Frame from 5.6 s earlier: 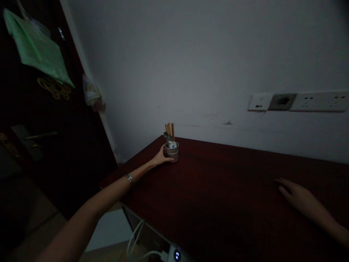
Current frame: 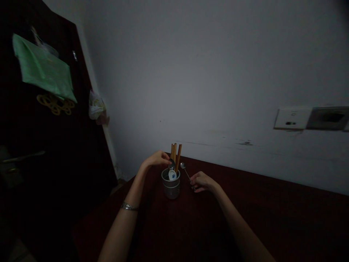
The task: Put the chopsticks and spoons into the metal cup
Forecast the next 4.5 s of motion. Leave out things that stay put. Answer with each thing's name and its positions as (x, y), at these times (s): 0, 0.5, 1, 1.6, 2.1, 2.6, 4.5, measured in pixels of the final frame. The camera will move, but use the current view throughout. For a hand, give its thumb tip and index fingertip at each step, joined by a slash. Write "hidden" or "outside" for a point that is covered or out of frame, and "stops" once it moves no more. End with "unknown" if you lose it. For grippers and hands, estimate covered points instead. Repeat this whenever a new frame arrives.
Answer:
large metal spoon: hidden hidden hidden (171, 166) (172, 156) (173, 144) (196, 180)
left hand: (171, 164)/(170, 164) (171, 165)/(173, 164) (169, 165)/(170, 166) (169, 163)/(168, 166) (166, 142)/(167, 144) (162, 133)/(164, 134) (165, 172)/(167, 171)
right hand: (191, 185)/(191, 182) (190, 187)/(189, 185) (190, 186)/(188, 182) (189, 183)/(189, 182) (193, 168)/(192, 169) (181, 161)/(178, 161) (196, 182)/(196, 181)

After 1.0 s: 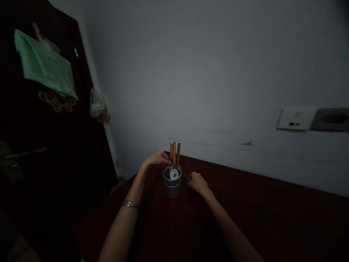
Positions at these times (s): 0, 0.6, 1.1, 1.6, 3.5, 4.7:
large metal spoon: hidden (173, 164) (174, 154) (176, 143) (197, 180) (198, 186)
white ceramic spoon: (174, 175) (174, 175) (174, 175) (174, 175) (174, 175) (172, 168)
left hand: (171, 164)/(171, 165) (170, 162)/(169, 165) (168, 141)/(169, 142) (165, 131)/(166, 132) (166, 170)/(168, 170) (171, 162)/(172, 164)
right hand: (191, 185)/(189, 181) (190, 182)/(190, 181) (194, 168)/(193, 168) (183, 160)/(180, 160) (197, 181)/(197, 180) (176, 174)/(178, 164)

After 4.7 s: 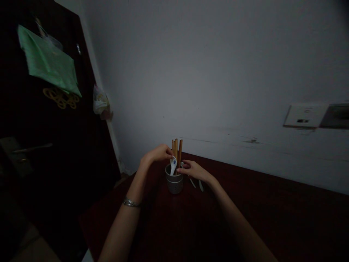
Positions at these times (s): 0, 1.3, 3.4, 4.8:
large metal spoon: (200, 183) (198, 176) (191, 207) (196, 208)
white ceramic spoon: (173, 164) hidden (158, 169) (158, 169)
right hand: (178, 170)/(179, 161) (196, 173)/(199, 173) (202, 207)/(196, 211) (191, 157)/(188, 159)

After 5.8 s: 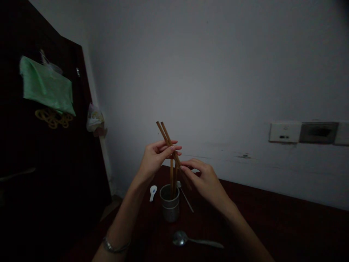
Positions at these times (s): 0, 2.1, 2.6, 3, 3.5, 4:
wooden chopstick: (173, 151) hidden hidden (174, 178) stops
wooden chopstick: (174, 156) (214, 185) (214, 186) (210, 193) stops
right hand: (183, 168)/(177, 165) (207, 196)/(208, 194) (207, 196)/(208, 194) (208, 188)/(210, 189) (206, 178)/(206, 181) (209, 173)/(207, 174)

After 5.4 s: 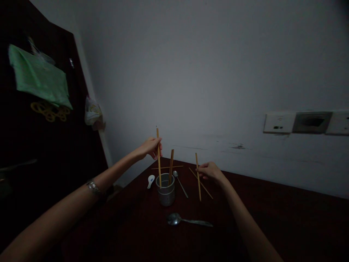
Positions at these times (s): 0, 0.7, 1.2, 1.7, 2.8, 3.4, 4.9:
wooden chopstick: (198, 177) (190, 193) stops
wooden chopstick: (159, 158) (133, 215) (137, 214) stops
wooden chopstick: (171, 167) (171, 167) (171, 167) (171, 167) (170, 149) (167, 149) hidden
wooden chopstick: (172, 167) (172, 167) (172, 167) (172, 167) (171, 149) (184, 157) (214, 222)
left hand: (163, 139)/(162, 149) (142, 195)/(136, 204) (144, 194)/(134, 204) (148, 164)/(143, 170) (175, 142)/(173, 143) (166, 133)/(167, 137) unknown
right hand: (196, 169)/(197, 171) (191, 189)/(190, 187) (189, 190)/(189, 187) (191, 175)/(191, 176) (190, 155)/(188, 154) (182, 159)/(181, 161) (213, 216)/(212, 214)

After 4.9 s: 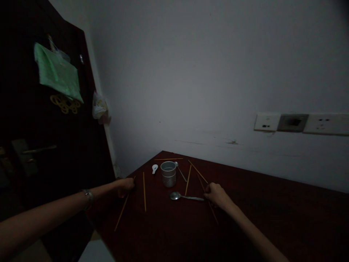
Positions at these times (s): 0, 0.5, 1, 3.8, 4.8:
right hand: (207, 194)/(207, 194) (205, 197)/(207, 197) (210, 191)/(210, 195) (215, 190)/(212, 193) (245, 195)/(239, 191)

